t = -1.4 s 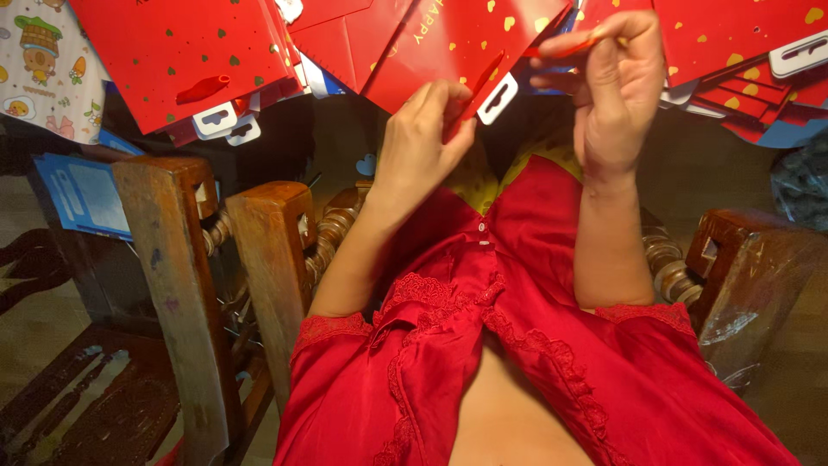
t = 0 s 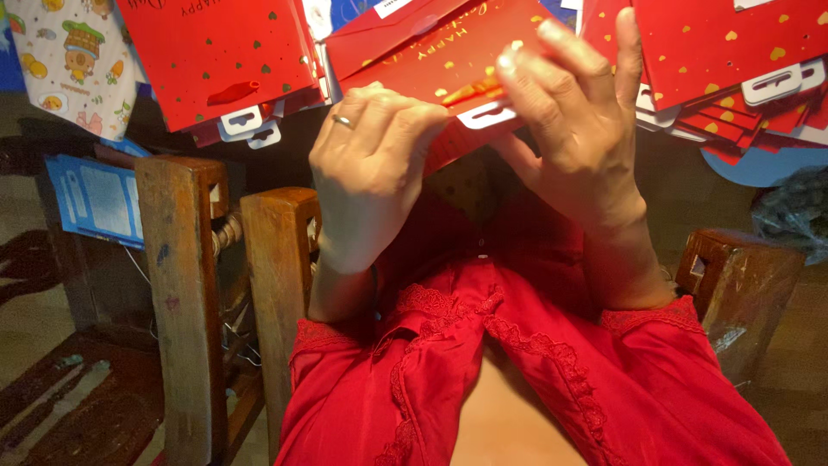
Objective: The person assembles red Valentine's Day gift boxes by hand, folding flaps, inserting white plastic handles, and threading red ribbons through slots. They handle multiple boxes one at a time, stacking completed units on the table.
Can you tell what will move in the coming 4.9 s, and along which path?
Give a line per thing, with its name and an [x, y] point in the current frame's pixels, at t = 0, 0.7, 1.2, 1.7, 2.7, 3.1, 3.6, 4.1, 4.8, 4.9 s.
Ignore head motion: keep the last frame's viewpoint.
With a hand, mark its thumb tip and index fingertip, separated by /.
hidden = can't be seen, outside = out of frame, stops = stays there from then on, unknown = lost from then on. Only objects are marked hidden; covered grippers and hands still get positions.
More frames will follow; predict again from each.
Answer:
red Valentine's Day gift bag: [433, 71] [383, 67] [374, 63] [372, 58] [410, 59] [409, 61] [410, 62] [413, 64] [412, 58] [411, 56]
red ribbon handle: hidden hidden hidden hidden [691, 10] [650, 34] [506, 81] [496, 84] [482, 78] [473, 76]
left hand: [433, 118]/[433, 108] [482, 103]/[494, 79] [487, 93]/[465, 72] [471, 88]/[462, 77] [484, 85]/[485, 81] [484, 85]/[484, 83] [500, 96]/[492, 93] [495, 96]/[489, 71] [461, 79]/[465, 78] [447, 76]/[449, 74]
right hand: [495, 120]/[507, 74] [517, 68]/[511, 66] [505, 75]/[498, 43] outside [723, 29]/[711, 20] [722, 37]/outside [528, 73]/[523, 62] [524, 82]/[524, 79] [518, 71]/[523, 67] [519, 72]/[523, 68]

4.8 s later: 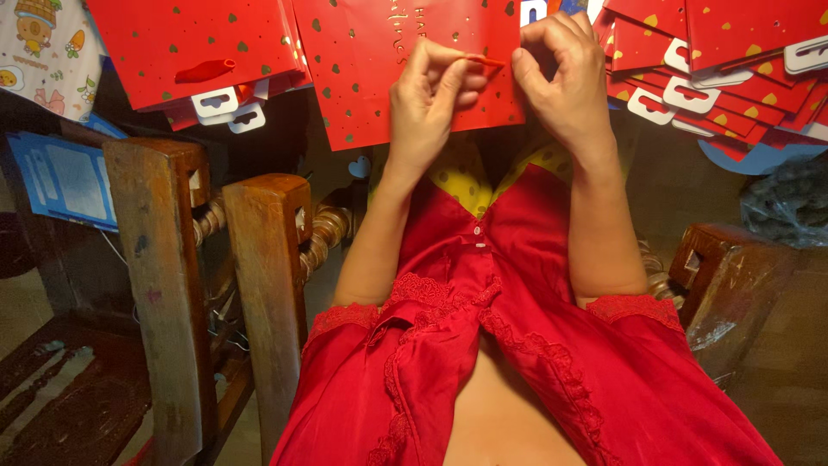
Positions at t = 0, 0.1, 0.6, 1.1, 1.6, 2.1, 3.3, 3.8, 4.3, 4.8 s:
red Valentine's Day gift bag: [408, 36] [407, 34] [401, 31] [399, 30] stops
red ribbon handle: [483, 61] [472, 59] [436, 52] [425, 47] [439, 45] [448, 70] [460, 70] [461, 66] [445, 39] [442, 30]
left hand: [460, 61]/[463, 61] [445, 59]/[447, 56] [377, 51]/[379, 42] [367, 36]/[368, 21] outside outside outside/[476, 12] outside outside [473, 65]/outside
right hand: [520, 55]/[526, 50] [521, 55]/[526, 51] [521, 57]/[529, 57] [508, 62]/[499, 40] [512, 86]/[491, 82] [528, 36]/outside [529, 20]/outside outside [499, 2]/outside [500, 1]/outside

